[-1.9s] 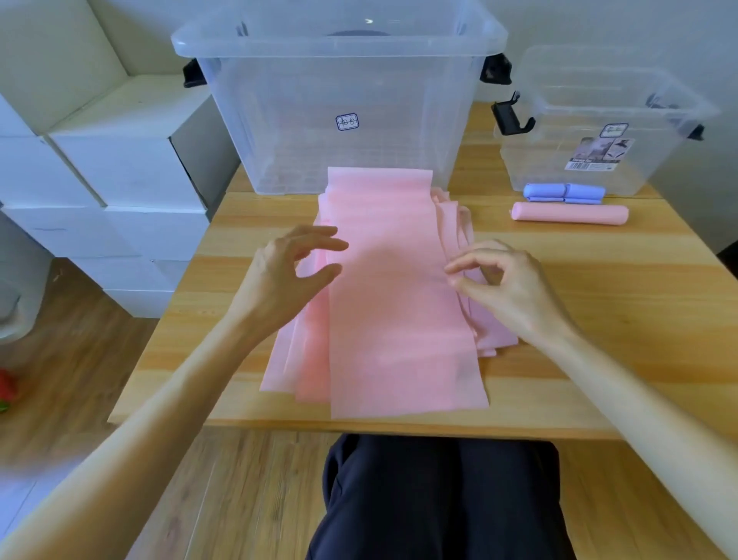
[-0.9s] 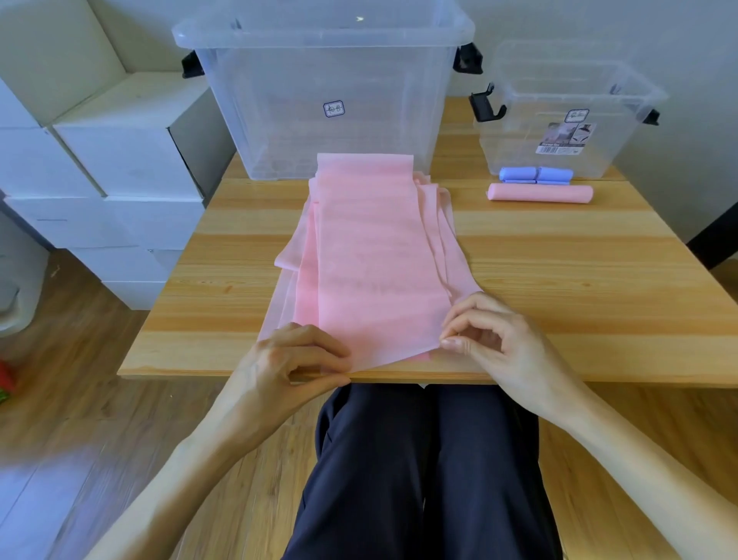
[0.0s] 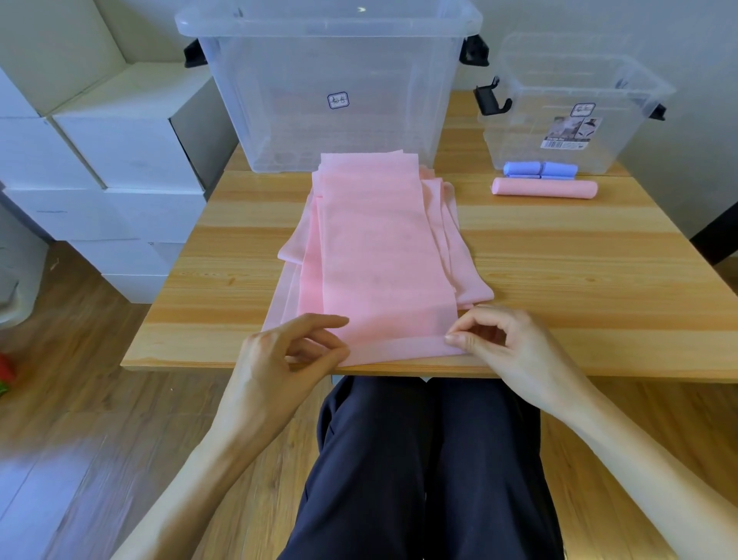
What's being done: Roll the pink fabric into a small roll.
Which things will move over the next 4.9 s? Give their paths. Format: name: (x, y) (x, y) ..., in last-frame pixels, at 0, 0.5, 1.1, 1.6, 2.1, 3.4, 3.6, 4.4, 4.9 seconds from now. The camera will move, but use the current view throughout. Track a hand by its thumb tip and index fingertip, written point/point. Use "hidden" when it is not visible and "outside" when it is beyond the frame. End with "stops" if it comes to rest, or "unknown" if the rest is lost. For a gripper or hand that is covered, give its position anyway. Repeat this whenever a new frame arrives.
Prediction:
left hand: (344, 350)/(349, 323) (341, 355)/(351, 327) (354, 369)/(361, 361) (353, 354)/(346, 361) (350, 355)/(339, 361) (363, 350)/(361, 356) (365, 353)/(353, 362) (341, 355)/(356, 350) (352, 354)/(346, 365)
right hand: (446, 338)/(450, 349) (441, 352)/(448, 346) (434, 359)/(431, 356) (437, 352)/(442, 357) (430, 349)/(450, 355) (436, 342)/(431, 350) (440, 345)/(437, 358) (437, 352)/(439, 352) (433, 349)/(448, 356)

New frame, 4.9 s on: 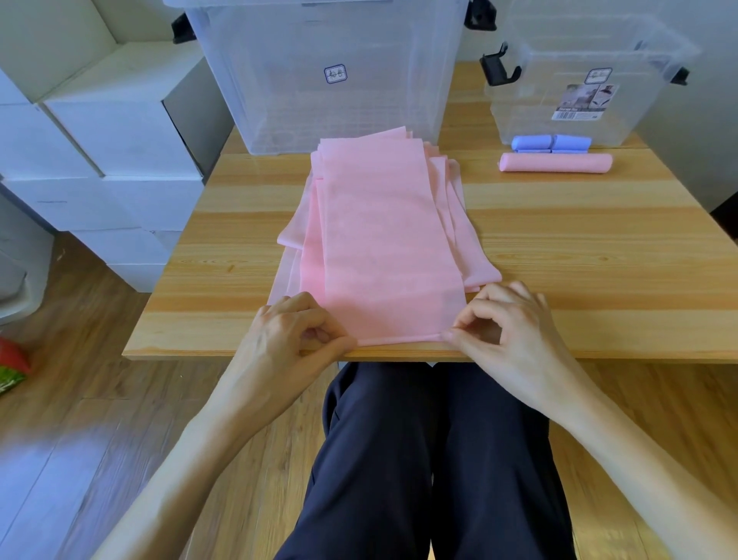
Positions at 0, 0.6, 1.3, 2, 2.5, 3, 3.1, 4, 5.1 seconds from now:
left hand: (355, 340)/(349, 351) (352, 343)/(353, 343) (336, 335)/(356, 336) (342, 337)/(347, 337) (348, 337)/(350, 342) (340, 334)/(355, 336) (338, 339)/(356, 336) (339, 323)/(346, 321) (345, 333)/(358, 331)
right hand: (439, 334)/(454, 340) (454, 331)/(453, 332) (453, 330)/(452, 336) (445, 335)/(460, 337) (452, 331)/(453, 334) (449, 336)/(457, 337) (450, 337)/(456, 335) (448, 317)/(451, 319) (455, 321)/(453, 320)

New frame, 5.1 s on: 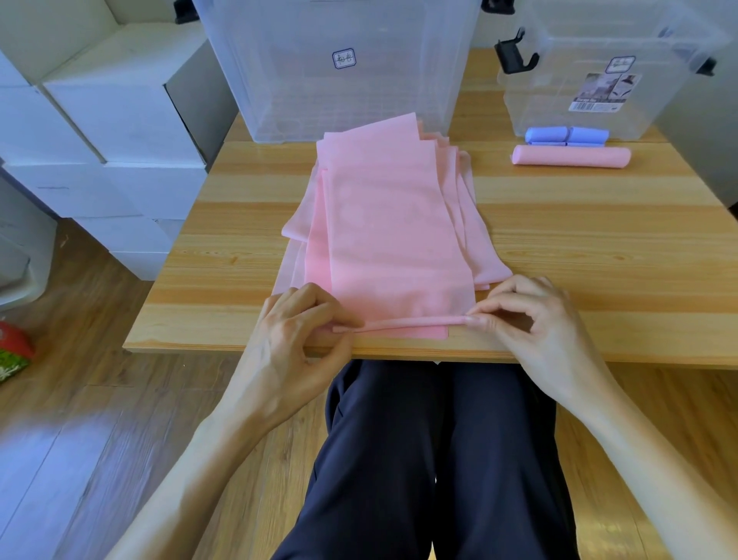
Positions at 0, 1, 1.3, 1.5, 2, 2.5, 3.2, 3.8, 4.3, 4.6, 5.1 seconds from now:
pink fabric strip: (393, 242) (393, 245) (392, 248) (392, 248) (393, 246) (391, 242) (392, 256) stops
left hand: (351, 330)/(364, 328) (357, 318)/(357, 316) (348, 320)/(358, 322) (355, 322)/(357, 319) (355, 324)/(350, 322) (341, 314)/(345, 325) (339, 320)/(360, 312) (338, 330)/(355, 313) (336, 325)/(348, 308) (332, 322)/(344, 304) (343, 320)/(363, 306)
right hand: (464, 320)/(462, 319) (464, 317)/(462, 318) (463, 321)/(465, 321) (462, 321)/(460, 317) (459, 319)/(460, 314) (474, 308)/(471, 320) (480, 320)/(471, 317) (479, 317)/(465, 319) (480, 314)/(466, 302) (462, 334)/(443, 313) (473, 318)/(454, 310)

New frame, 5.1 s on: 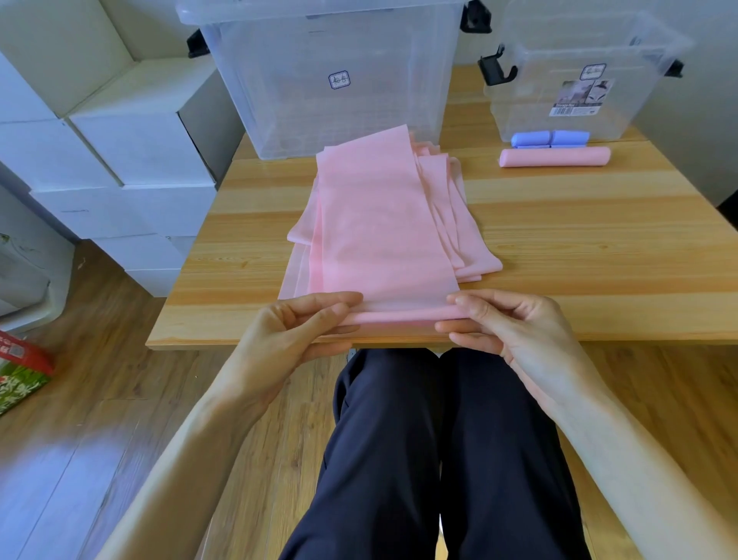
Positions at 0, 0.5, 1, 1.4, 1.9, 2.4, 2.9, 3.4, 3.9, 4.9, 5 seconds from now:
pink fabric strip: (382, 251) (383, 248) (382, 245) (378, 244) (378, 240) (376, 233) (377, 225) (378, 219) (384, 216) (377, 221) (379, 221)
left hand: (344, 306)/(362, 294) (354, 311)/(364, 305) (352, 309)/(361, 302) (349, 308)/(361, 304) (346, 295)/(358, 289) (348, 291)/(358, 284) (351, 272)/(362, 267) (352, 271)/(363, 264) (367, 267)/(376, 261) stops
right hand: (462, 300)/(446, 297) (455, 299)/(444, 304) (451, 300)/(437, 299) (443, 302)/(430, 300) (437, 298)/(430, 292) (436, 283)/(424, 283) (435, 276)/(421, 271) (440, 269)/(425, 260) (441, 260)/(428, 264) (434, 266)/(423, 262) (436, 265)/(426, 262)

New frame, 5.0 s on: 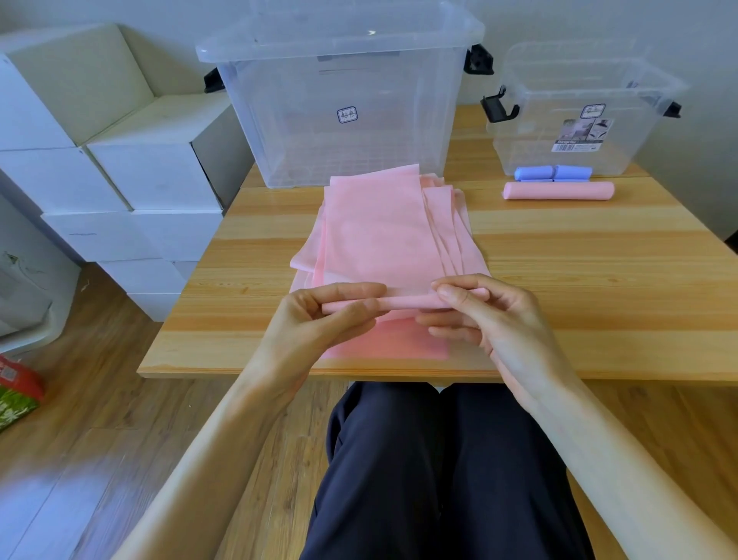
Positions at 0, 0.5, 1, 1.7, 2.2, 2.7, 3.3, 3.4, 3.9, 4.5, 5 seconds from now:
pink fabric strip: (383, 248) (382, 251) (382, 251) (385, 257) (388, 261) (385, 263) (386, 266) (387, 266) (386, 269) stops
left hand: (371, 301)/(383, 290) (369, 299)/(377, 293) (367, 301)/(376, 299) (369, 304)/(385, 295) (374, 307)/(389, 299) (372, 310)/(385, 305) (370, 309)/(382, 306) (374, 318)/(386, 305) (372, 313)/(391, 308) (376, 319)/(384, 315) (383, 323)/(388, 311)
right hand: (441, 294)/(431, 291) (437, 302)/(426, 294) (434, 299)/(422, 294) (435, 298)/(419, 294) (440, 297)/(420, 294) (425, 318)/(419, 313) (430, 311)/(416, 312) (432, 302)/(416, 315) (432, 311)/(418, 309) (425, 321)/(415, 314) (420, 318)/(416, 305)

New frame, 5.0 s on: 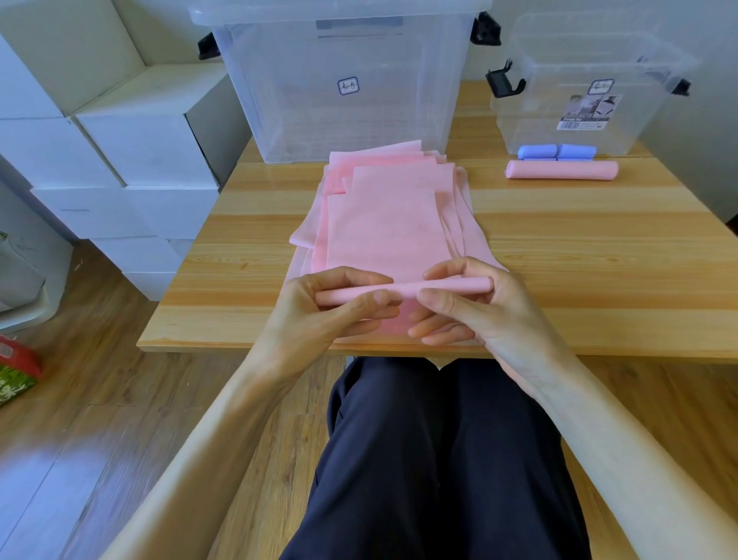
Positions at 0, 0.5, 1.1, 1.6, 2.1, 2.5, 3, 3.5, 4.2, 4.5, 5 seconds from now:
pink fabric strip: (389, 249) (387, 252) (387, 254) (390, 255) (391, 255) (392, 257) (391, 260) (390, 258) (390, 259) (390, 261) (392, 264)
left hand: (386, 297)/(390, 286) (393, 307)/(392, 294) (389, 297)/(392, 286) (392, 306)/(393, 288) (384, 294)/(388, 293) (380, 298)/(390, 287) (386, 307)/(392, 298) (393, 310)/(392, 294) (376, 293)/(391, 285) stops
right hand: (422, 292)/(418, 280) (420, 293)/(418, 284) (426, 298)/(416, 283) (428, 294)/(415, 290) (426, 298)/(415, 286) (427, 293)/(414, 292) (419, 304)/(414, 298) (414, 301)/(419, 281) (425, 284)/(417, 294) (431, 280)/(415, 294) (423, 299)/(407, 286)

